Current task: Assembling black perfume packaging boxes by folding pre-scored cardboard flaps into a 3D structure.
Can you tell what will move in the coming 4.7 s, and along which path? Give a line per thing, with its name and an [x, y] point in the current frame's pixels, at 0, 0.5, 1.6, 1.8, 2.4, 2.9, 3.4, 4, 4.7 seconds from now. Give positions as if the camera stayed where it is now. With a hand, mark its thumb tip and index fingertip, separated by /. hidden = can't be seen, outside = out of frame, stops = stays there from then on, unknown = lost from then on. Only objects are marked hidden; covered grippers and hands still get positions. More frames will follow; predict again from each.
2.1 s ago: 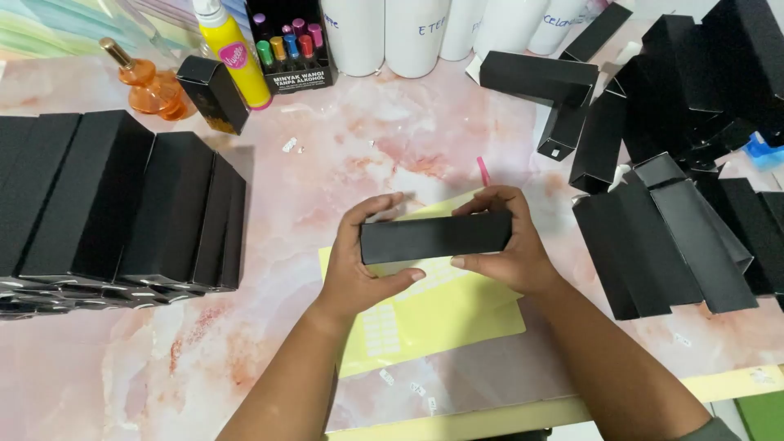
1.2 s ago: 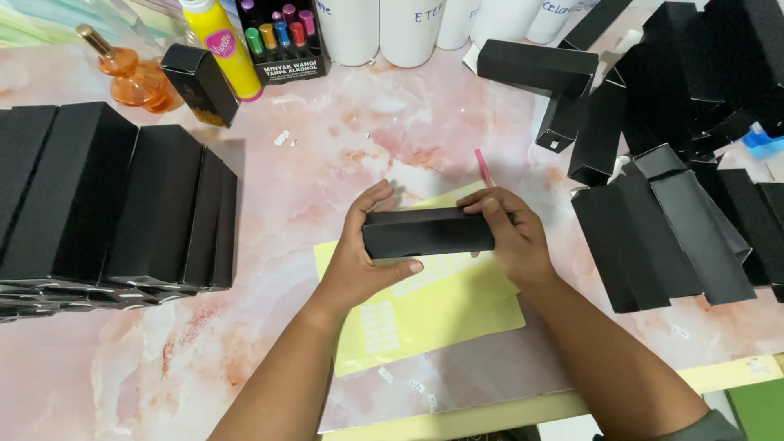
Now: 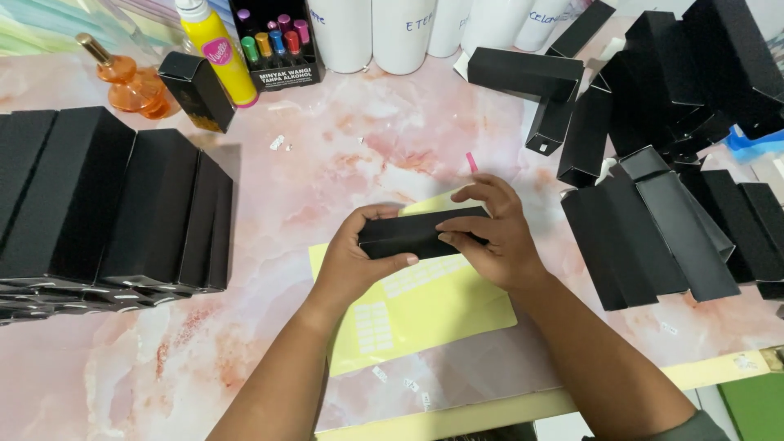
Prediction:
tall black cardboard box: [424, 234] [423, 235] [414, 221] [404, 217] [425, 229] [427, 226] [430, 233] [431, 242] [410, 221]
left hand: [420, 262]/[397, 214] [420, 258]/[382, 192] [405, 250]/[335, 172] [386, 241]/[321, 175] [404, 249]/[394, 235] [412, 267]/[361, 184] [417, 273]/[375, 216] [417, 270]/[324, 183] [419, 253]/[377, 193]
right hand: [439, 231]/[440, 226] [431, 238]/[434, 235] [457, 214]/[457, 212] [476, 213]/[488, 175] [464, 239]/[466, 197] [490, 204]/[475, 200] [463, 254]/[479, 194] [461, 239]/[466, 225] [418, 264]/[426, 212]

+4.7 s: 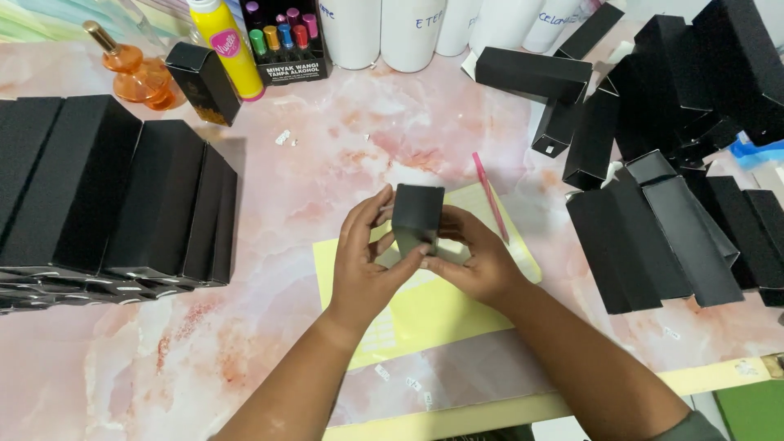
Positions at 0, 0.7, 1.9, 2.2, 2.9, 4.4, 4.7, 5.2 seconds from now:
tall black cardboard box: [416, 219] [437, 218] [435, 218] [435, 238] [398, 228] [444, 252] [441, 251] [437, 244]
left hand: [425, 252]/[384, 190] [412, 249]/[403, 244] [406, 271]/[395, 266] [430, 266]/[414, 214] [453, 273]/[440, 246] [407, 246]/[405, 209] [422, 257]/[412, 243] [410, 243]/[407, 232]
right hand: [422, 262]/[432, 210] [428, 263]/[442, 214] [429, 263]/[448, 203] [429, 279]/[449, 203] [460, 270]/[482, 244] [457, 274]/[470, 215] [444, 290]/[448, 213] [429, 291]/[426, 246]

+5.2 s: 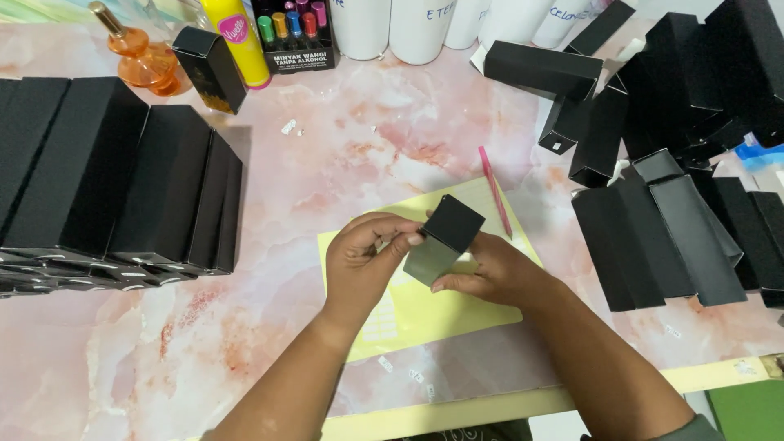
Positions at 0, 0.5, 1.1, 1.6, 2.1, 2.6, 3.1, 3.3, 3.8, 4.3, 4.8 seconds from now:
tall black cardboard box: [443, 238] [450, 227] [376, 169] [349, 165] [379, 167] [386, 173] [410, 186] stops
pink pen: [496, 191] [496, 191] [497, 196] [491, 161] [523, 180] [523, 201] [506, 191] [502, 201] [492, 193] [508, 176] [500, 194]
yellow sheet with many white labels: [462, 265] [462, 265] [462, 265] [462, 265] [462, 265] [445, 269] [443, 270] stops
left hand: [418, 235]/[415, 224] [431, 264]/[419, 211] [375, 214]/[361, 177] [367, 210]/[345, 179] [387, 214]/[362, 176] [392, 218]/[371, 180] [400, 235]/[389, 197] stops
right hand: [433, 285]/[431, 240] [420, 280]/[426, 237] [499, 218]/[519, 224] [493, 193]/[491, 191] [476, 225]/[482, 214] [454, 198]/[464, 200] [441, 194]/[459, 210] [444, 209]/[464, 226] [439, 206]/[461, 219] [451, 197]/[465, 207] [443, 195]/[460, 212]

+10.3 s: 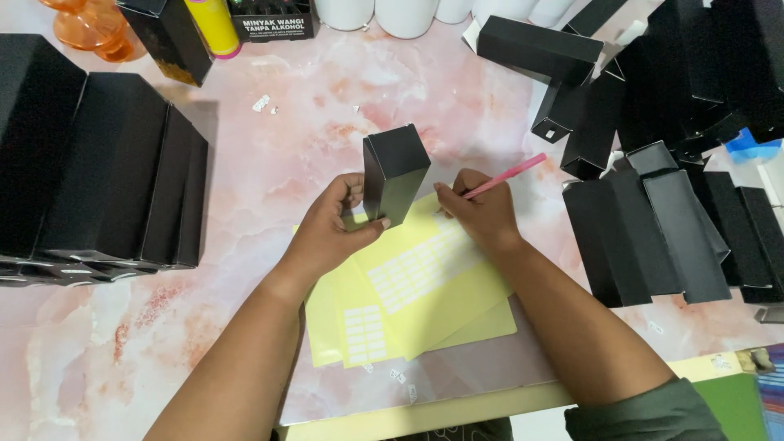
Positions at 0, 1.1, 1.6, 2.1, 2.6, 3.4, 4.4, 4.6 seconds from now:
pink pen: [492, 183] [496, 180] [493, 182] [496, 181] [501, 153] [479, 182] stops
right hand: [437, 189]/[451, 207] [439, 187]/[455, 204] [438, 189]/[453, 206] [439, 187]/[456, 204] [475, 177]/[490, 185] [441, 214]/[433, 198] [444, 214]/[438, 202] [441, 222]/[438, 208]

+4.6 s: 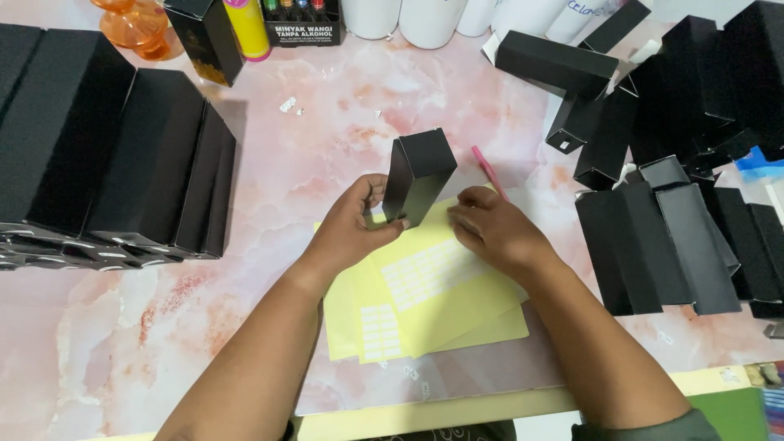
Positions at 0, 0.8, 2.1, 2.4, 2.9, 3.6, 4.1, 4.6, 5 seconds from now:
tall black cardboard box: [418, 176] [420, 181] [420, 181] [420, 181] [410, 168] [388, 174] [388, 177] [443, 196] [489, 211]
small white sticker label: hidden [502, 225] [450, 276] [463, 285] [465, 226] hidden hidden hidden hidden
left hand: [405, 227]/[400, 188] [446, 269]/[434, 233] [447, 278]/[434, 241] [442, 283]/[436, 263] [416, 225]/[395, 175] [410, 213]/[395, 192] [417, 217]/[398, 194] [433, 259]/[422, 202] [458, 316]/[442, 195]
right hand: [455, 226]/[452, 213] [509, 235]/[511, 241] [457, 280]/[460, 280] [461, 294]/[463, 286] [464, 226]/[472, 215] [441, 237]/[448, 240] [448, 232]/[457, 236] [496, 228]/[520, 175] [537, 185]/[554, 161]

